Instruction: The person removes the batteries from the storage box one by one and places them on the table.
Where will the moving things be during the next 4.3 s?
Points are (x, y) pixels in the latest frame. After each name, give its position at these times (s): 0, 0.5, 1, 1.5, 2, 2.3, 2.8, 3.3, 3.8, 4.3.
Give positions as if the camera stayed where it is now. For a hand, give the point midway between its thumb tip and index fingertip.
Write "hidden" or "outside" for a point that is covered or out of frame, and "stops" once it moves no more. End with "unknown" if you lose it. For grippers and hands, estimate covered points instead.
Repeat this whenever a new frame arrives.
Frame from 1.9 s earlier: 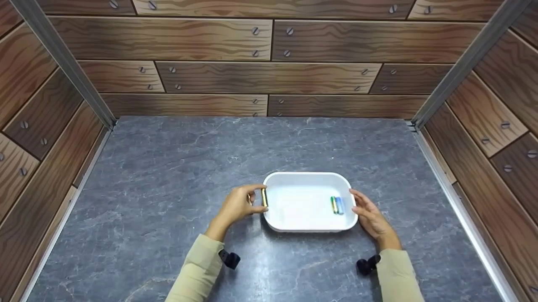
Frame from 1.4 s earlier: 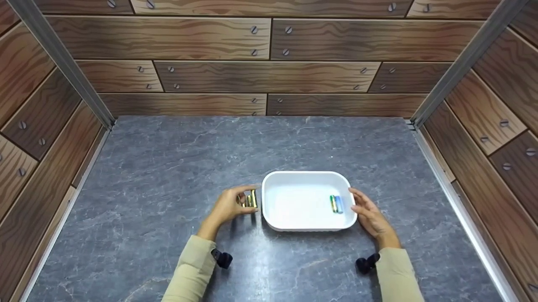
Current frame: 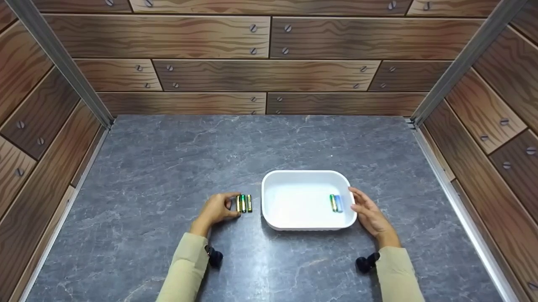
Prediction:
left hand: (250, 207) (250, 206) (255, 199) (263, 194) (275, 196) (283, 197) (298, 200) (316, 207) (326, 208) (334, 206)

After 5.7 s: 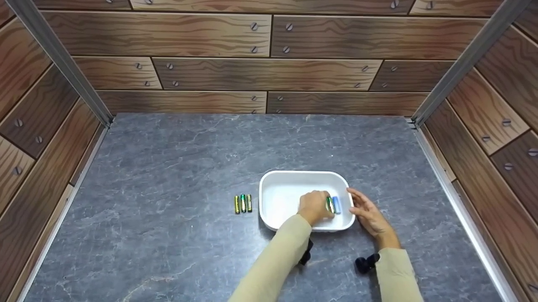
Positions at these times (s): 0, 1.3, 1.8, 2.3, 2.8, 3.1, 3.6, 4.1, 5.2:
green and gold battery: (330, 205) (327, 206) (322, 204) (317, 206) (309, 205) (300, 203) (290, 202) (280, 200) (253, 199)
left hand: (336, 211) (335, 211) (330, 209) (325, 210) (317, 210) (309, 207) (300, 205) (290, 204) (264, 203)

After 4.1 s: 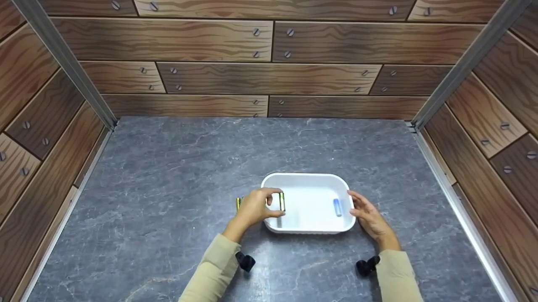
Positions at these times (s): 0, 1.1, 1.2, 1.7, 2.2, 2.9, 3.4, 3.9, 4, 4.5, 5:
green and gold battery: (282, 201) (254, 201) (252, 201) (242, 203) (234, 205) stops
left hand: (291, 206) (265, 205) (263, 205) (253, 207) (246, 209) (245, 210) (248, 205) (262, 202) (267, 203) (286, 204) (301, 205)

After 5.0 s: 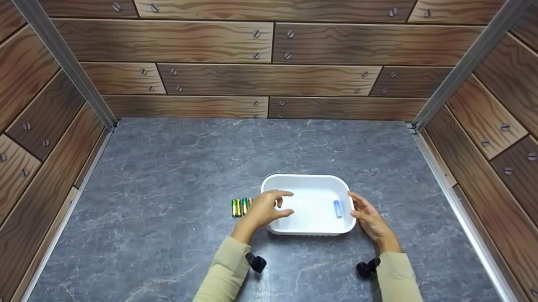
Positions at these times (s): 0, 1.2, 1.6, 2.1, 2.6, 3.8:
left hand: (301, 206) (341, 213) (342, 212) (342, 211) (342, 214) (335, 213)

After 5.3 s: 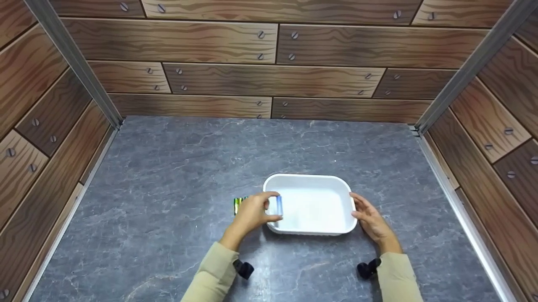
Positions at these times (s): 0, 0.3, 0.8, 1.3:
light blue battery: (279, 206) (259, 204) (246, 205) (232, 206)
left hand: (288, 209) (271, 208) (255, 208) (243, 208)

